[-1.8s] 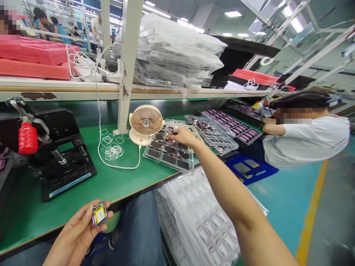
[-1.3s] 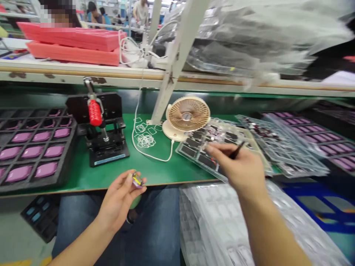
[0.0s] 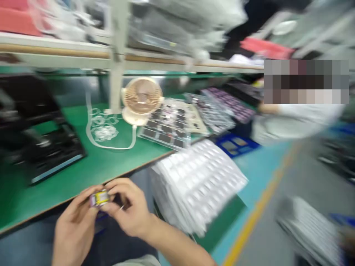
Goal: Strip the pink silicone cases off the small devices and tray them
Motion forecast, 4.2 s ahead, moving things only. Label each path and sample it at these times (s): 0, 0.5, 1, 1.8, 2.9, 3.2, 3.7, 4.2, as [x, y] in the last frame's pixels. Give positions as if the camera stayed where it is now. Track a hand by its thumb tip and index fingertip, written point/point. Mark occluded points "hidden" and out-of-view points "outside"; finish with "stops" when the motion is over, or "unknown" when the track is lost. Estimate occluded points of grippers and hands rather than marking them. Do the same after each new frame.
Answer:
black tweezers: [124, 201] [210, 154] [225, 155] hidden [120, 209] [111, 217] [96, 160] hidden
pink smartwatch body: [100, 198] hidden hidden [101, 206] [91, 201] [89, 205] [54, 193] [49, 183]
pink watch back cover: hidden hidden hidden [117, 195] [91, 199] [89, 204] [54, 193] [48, 182]
right hand: [107, 211]/[112, 197] [205, 156]/[209, 155] [210, 152]/[212, 157] [123, 204]/[124, 197] [107, 206]/[106, 193] [102, 209]/[105, 212] [70, 160]/[74, 162] unknown

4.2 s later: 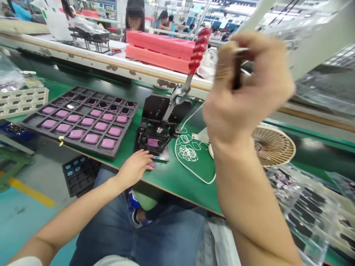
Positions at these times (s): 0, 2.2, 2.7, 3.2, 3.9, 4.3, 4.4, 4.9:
black tweezers: [237, 70] [207, 53] [192, 138] [185, 183] [169, 207] [169, 208] [174, 209] [213, 158]
pink smartwatch body: [150, 165] [146, 145] hidden hidden hidden hidden hidden hidden
pink smartwatch body: hidden hidden [73, 103] [78, 121] [143, 183] [146, 183] [150, 187] [152, 188]
pink watch back cover: [150, 164] [146, 144] hidden hidden hidden hidden hidden hidden
red-handled toggle press lever: [199, 50] [186, 86] [178, 116] stops
left hand: [151, 168]/[155, 165] [119, 177]/[132, 175] [81, 101]/[78, 98] [78, 117]/[85, 113] [151, 185]/[151, 177] stops
right hand: [222, 84]/[202, 80] [189, 43]/[180, 64] unknown

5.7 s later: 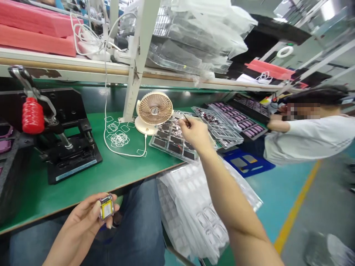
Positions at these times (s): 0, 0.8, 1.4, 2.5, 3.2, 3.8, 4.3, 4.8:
black tweezers: [187, 120] [182, 127] [182, 125] [111, 222] [115, 213] [183, 225] [231, 184] [171, 213]
pink smartwatch body: [106, 208] [106, 215] [105, 217] [84, 203] [93, 215] hidden hidden hidden
left hand: [102, 201]/[107, 194] [104, 208]/[107, 202] [101, 209]/[105, 203] [82, 205]/[75, 195] [95, 224]/[88, 211] unknown
right hand: [175, 122]/[176, 126] [178, 132]/[178, 131] [177, 131]/[178, 129] [98, 211]/[87, 214] [95, 231]/[95, 200] [173, 212]/[171, 209] [226, 182]/[230, 181] [159, 204]/[159, 208]

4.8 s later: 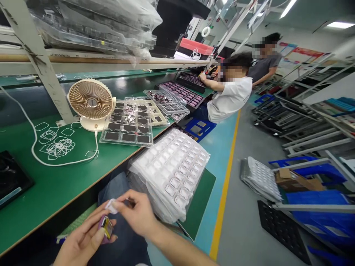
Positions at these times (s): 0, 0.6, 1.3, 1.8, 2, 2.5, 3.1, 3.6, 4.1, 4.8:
black tweezers: [129, 202] [83, 239] outside outside [51, 256] [55, 228] outside outside outside [16, 220]
pink smartwatch body: hidden hidden hidden hidden hidden hidden hidden hidden outside [1, 217]
pink smartwatch body: hidden [39, 250] [35, 256] [29, 254] [30, 260] [26, 251] outside outside outside hidden
pink watch back cover: hidden hidden hidden hidden hidden hidden hidden hidden outside [0, 216]
pink watch back cover: [112, 206] [52, 239] [31, 255] [23, 255] [25, 260] [21, 253] outside outside outside hidden
right hand: [114, 201]/[119, 203] [60, 245]/[52, 240] [67, 245]/[27, 259] [55, 248]/[25, 253] [37, 262]/[37, 250] [22, 249]/[45, 250] unknown

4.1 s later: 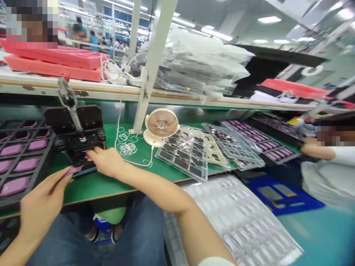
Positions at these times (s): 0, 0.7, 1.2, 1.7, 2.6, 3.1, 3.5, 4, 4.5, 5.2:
black tweezers: [102, 177] [113, 184] hidden hidden [82, 149] [104, 177] [119, 197] [136, 219] [131, 218] [127, 216]
pink smartwatch body: [89, 156] [106, 177] outside outside outside stops
pink smartwatch body: [75, 170] hidden hidden hidden hidden hidden hidden [108, 207] hidden hidden
pink smartwatch body: hidden hidden hidden hidden hidden outside outside [108, 206] [103, 203] [101, 203]
pink watch back cover: [89, 156] [106, 176] outside outside outside stops
red-handled toggle press lever: [65, 77] [65, 77] [65, 77] [49, 74] [75, 117] [78, 122] stops
left hand: [73, 176]/[73, 167] [93, 164]/[99, 154] unknown
right hand: [95, 158]/[89, 151] [106, 182]/[100, 172] outside outside [76, 132]/[64, 116] unknown

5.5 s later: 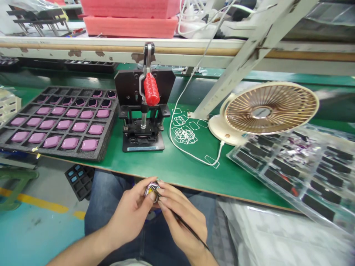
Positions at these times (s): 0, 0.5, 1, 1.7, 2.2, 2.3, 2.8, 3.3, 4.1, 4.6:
black tweezers: [187, 225] [186, 234] [214, 184] [348, 162] [326, 150] [337, 150] [312, 197] [170, 230] [186, 251] outside
pink smartwatch body: [153, 191] [153, 190] [148, 185] [148, 198] [157, 208] [158, 206] [164, 190] [143, 191] [160, 218] hidden
left hand: [157, 192]/[159, 179] [157, 191]/[159, 179] [149, 181]/[153, 170] [147, 192]/[147, 185] [155, 198]/[157, 194] [156, 197]/[158, 191] [159, 185]/[161, 181] [145, 193]/[139, 180] [156, 217]/[152, 194] unknown
right hand: [163, 203]/[159, 201] [163, 205]/[158, 202] [195, 167]/[195, 159] [317, 156]/[304, 154] [303, 155]/[314, 157] [310, 153]/[319, 156] [265, 175]/[261, 167] [158, 203]/[151, 199] [165, 245]/[172, 219] outside

